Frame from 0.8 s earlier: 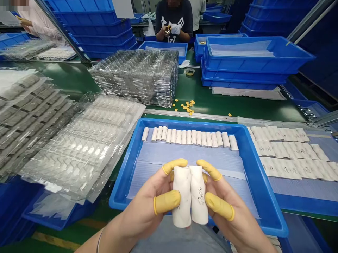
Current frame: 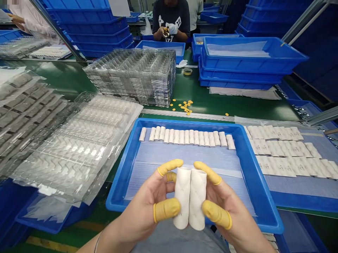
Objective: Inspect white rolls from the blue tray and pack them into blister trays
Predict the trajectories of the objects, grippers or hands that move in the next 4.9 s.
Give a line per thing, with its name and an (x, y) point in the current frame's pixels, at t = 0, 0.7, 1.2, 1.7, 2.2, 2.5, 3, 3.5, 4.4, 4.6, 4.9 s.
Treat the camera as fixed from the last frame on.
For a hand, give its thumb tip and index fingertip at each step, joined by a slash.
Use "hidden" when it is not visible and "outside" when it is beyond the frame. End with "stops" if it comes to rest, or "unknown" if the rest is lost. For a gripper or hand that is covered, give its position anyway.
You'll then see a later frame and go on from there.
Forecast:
white textured roll: (182, 198) (180, 194) (182, 198) (183, 207) (181, 200) (179, 200) (176, 204) (178, 201) (166, 178) (173, 177) (176, 189)
white textured roll: (198, 199) (198, 197) (200, 201) (202, 209) (198, 202) (196, 203) (194, 207) (197, 210) (221, 206) (202, 188) (193, 191)
left hand: (179, 202)/(181, 165) (180, 195)/(181, 164) (178, 195)/(182, 164) (180, 213)/(183, 169) (175, 200)/(179, 168) (182, 210)/(181, 170) (170, 183)/(182, 177) (179, 206)/(184, 186) (163, 177)/(157, 169) (170, 174)/(167, 168) (180, 199)/(175, 166)
right hand: (207, 202)/(198, 165) (208, 194)/(198, 163) (212, 196)/(200, 165) (217, 212)/(201, 169) (210, 199)/(200, 168) (200, 208)/(192, 171) (200, 210)/(193, 171) (194, 210)/(194, 194) (215, 206)/(232, 207) (202, 196)/(215, 194) (198, 200)/(203, 177)

